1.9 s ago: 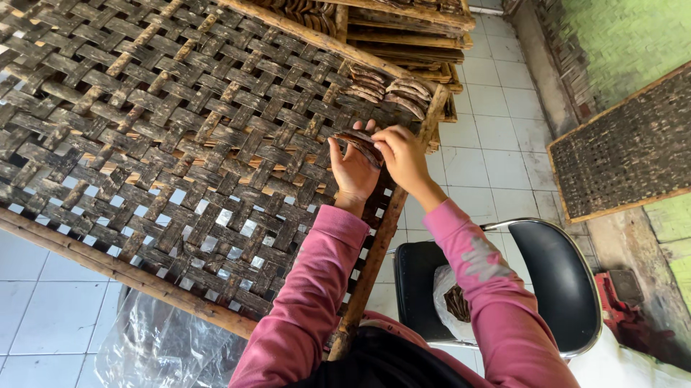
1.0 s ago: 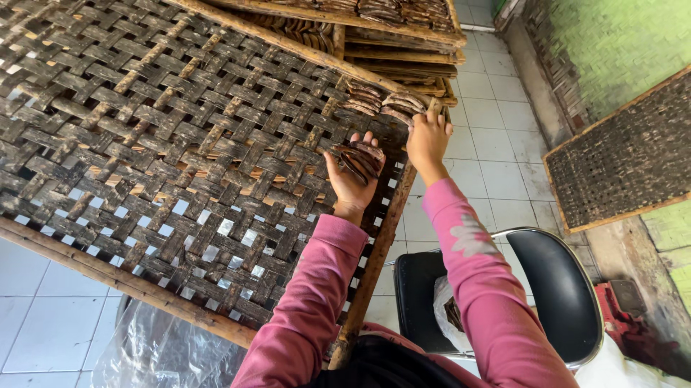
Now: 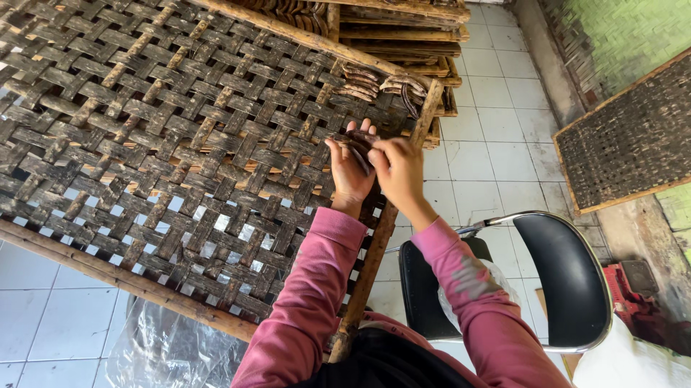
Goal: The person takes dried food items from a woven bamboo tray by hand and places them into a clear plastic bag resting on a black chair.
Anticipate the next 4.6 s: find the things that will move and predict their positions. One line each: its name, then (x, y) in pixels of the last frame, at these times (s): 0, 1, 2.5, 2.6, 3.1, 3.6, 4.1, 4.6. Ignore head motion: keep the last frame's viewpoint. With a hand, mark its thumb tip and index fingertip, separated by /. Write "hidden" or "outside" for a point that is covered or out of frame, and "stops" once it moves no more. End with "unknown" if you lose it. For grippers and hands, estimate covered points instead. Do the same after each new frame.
bunch of dark dried banana strips: (357, 147) (360, 150) (349, 144) (348, 143) (361, 164) (349, 156) (349, 154) (362, 161)
small cluster of pale dried banana strips: (404, 87) (404, 87) (355, 140) (351, 145) (350, 148) hidden hidden hidden
left hand: (325, 139)/(353, 120) (334, 139)/(358, 121) (319, 146)/(358, 122) (319, 148)/(356, 122) (317, 151)/(360, 127) (312, 159)/(355, 128) (314, 158)/(356, 129) (318, 156)/(361, 129)
right hand: (374, 151)/(378, 145) (379, 138)/(376, 137) (356, 157)/(364, 150) (354, 160)/(360, 152) (356, 154)/(356, 150) (351, 166)/(360, 160) (348, 173)/(355, 168) (367, 101)/(365, 79)

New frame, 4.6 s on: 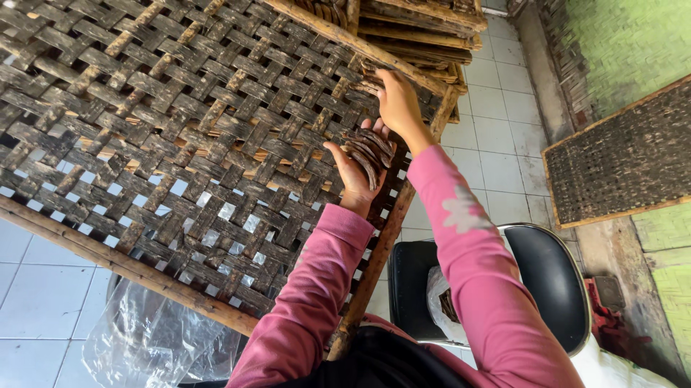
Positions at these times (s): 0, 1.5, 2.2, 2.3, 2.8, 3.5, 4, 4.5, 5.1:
bunch of dark dried banana strips: (368, 152) (361, 157) (365, 159) (365, 158) (366, 155) (370, 152) (398, 154) (445, 137) (465, 268)
small cluster of brown dried banana strips: (370, 80) (369, 145) (375, 136) (378, 133) hidden hidden hidden hidden hidden
left hand: (324, 144)/(370, 120) (321, 143)/(365, 118) (323, 142)/(367, 119) (323, 142)/(367, 123) (325, 141)/(369, 121) (333, 135)/(373, 116) (388, 129)/(404, 117) (441, 117)/(444, 112) (471, 239)/(434, 239)
right hand: (378, 90)/(378, 68) (373, 147)/(376, 133) (375, 144)/(375, 131) (377, 140)/(379, 128) (378, 128)/(376, 121) (381, 134)/(383, 122) (413, 141)/(415, 138) (472, 197)/(482, 174) (482, 245)/(457, 241)

